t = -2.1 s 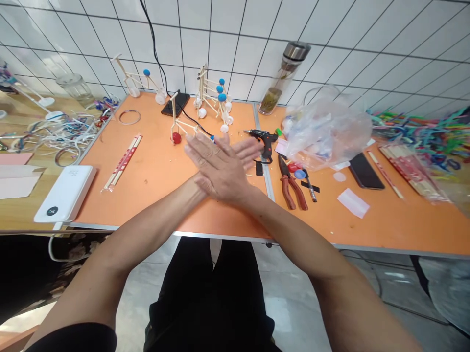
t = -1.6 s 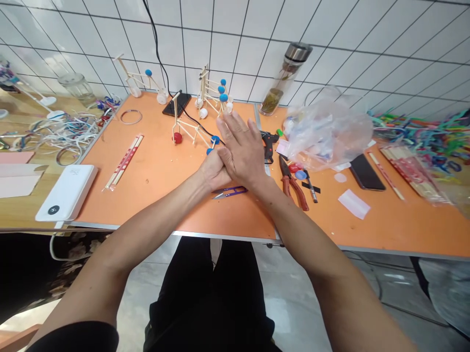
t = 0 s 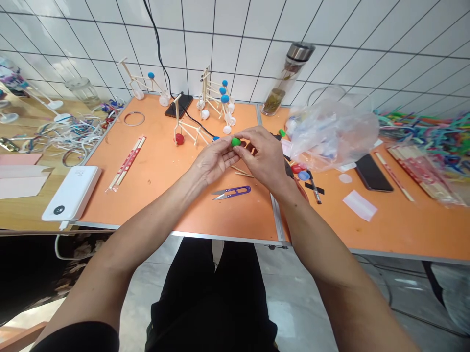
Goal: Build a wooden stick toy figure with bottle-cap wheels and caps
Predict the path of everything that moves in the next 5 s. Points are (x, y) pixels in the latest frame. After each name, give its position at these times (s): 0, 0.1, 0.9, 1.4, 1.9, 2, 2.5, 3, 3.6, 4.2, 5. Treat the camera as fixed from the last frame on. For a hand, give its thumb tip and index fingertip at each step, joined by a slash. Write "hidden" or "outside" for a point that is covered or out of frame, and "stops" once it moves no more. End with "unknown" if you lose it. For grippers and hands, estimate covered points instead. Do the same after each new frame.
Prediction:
green clay lump: (236, 142) (235, 142) (236, 144) (237, 144) (237, 144) (236, 143) (238, 144) (238, 146) (242, 141) (246, 136) (242, 139)
left hand: (232, 137)/(235, 134) (233, 138)/(236, 135) (232, 138)/(238, 140) (236, 135)/(239, 141) (236, 136)/(238, 142) (236, 137)/(238, 142) (240, 129)/(238, 145) (244, 130)/(237, 148) (247, 136)/(237, 148) (189, 99)/(184, 112) (198, 134)/(196, 135)
right hand: (236, 146)/(229, 139) (236, 148)/(229, 137) (238, 148)/(229, 139) (237, 148)/(231, 142) (237, 148)/(231, 141) (236, 148)/(231, 139) (236, 148)/(231, 142) (236, 150)/(229, 143) (237, 150)/(228, 141) (240, 139)/(238, 132) (237, 143)/(235, 136)

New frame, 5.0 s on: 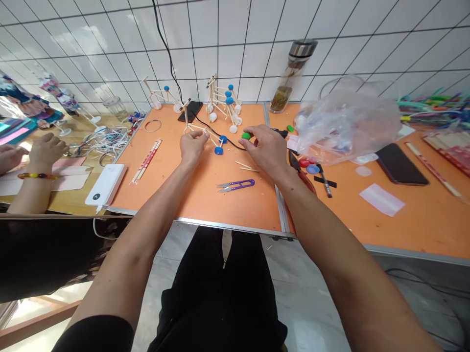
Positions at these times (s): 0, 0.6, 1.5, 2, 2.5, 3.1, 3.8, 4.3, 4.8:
green clay lump: (247, 136) (247, 136) (245, 133) (239, 133) (231, 144) stops
left hand: (206, 134)/(205, 136) (204, 131)/(202, 140) (201, 133)/(203, 138) (221, 125)/(217, 136) (234, 138)/(231, 143) stops
right hand: (242, 140)/(240, 134) (242, 139)/(240, 136) (239, 129)/(241, 129) (233, 133)/(236, 129) (228, 147)/(225, 140) (229, 145)/(223, 141) (226, 148)/(224, 140) stops

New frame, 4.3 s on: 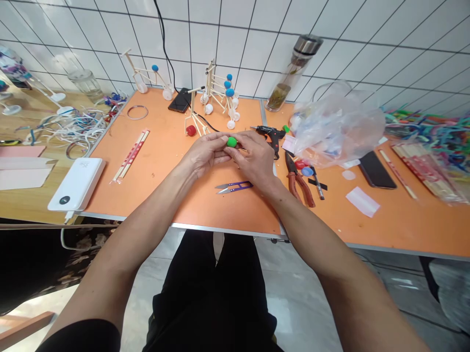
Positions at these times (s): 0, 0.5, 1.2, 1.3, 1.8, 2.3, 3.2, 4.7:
left hand: (229, 137)/(232, 137) (233, 137)/(231, 137) (244, 137)/(231, 147) (244, 137)/(231, 147) (235, 129)/(225, 139) (239, 133)/(229, 145) (243, 130)/(234, 146) (231, 123)/(234, 142)

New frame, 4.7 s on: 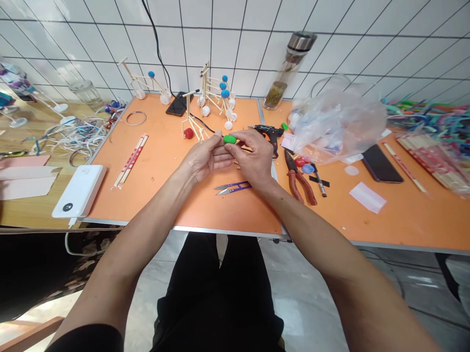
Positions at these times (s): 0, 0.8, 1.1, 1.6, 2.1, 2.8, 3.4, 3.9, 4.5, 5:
left hand: (227, 124)/(231, 142) (233, 121)/(233, 145) (239, 125)/(233, 148) (233, 119)/(231, 144) (232, 118)/(230, 143) (239, 135)/(230, 135) (229, 116)/(235, 143) (231, 122)/(236, 144) (226, 122)/(234, 143) (227, 122)/(234, 141)

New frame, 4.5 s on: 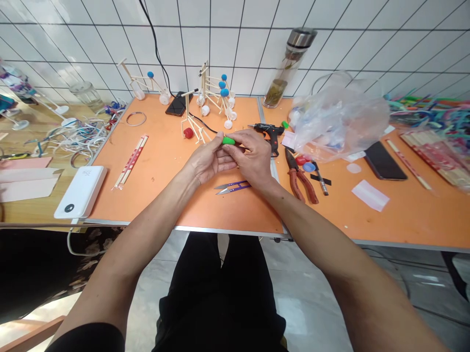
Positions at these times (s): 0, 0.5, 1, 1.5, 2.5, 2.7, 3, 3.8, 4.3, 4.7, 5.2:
left hand: (225, 121)/(233, 142) (226, 121)/(234, 140) (228, 119)/(236, 143) (236, 125)/(234, 145) (229, 129)/(235, 143) (229, 126)/(235, 142) (231, 126)/(234, 143) (229, 120)/(230, 140) (234, 124)/(230, 143) (240, 135)/(231, 145) (226, 123)/(227, 139)

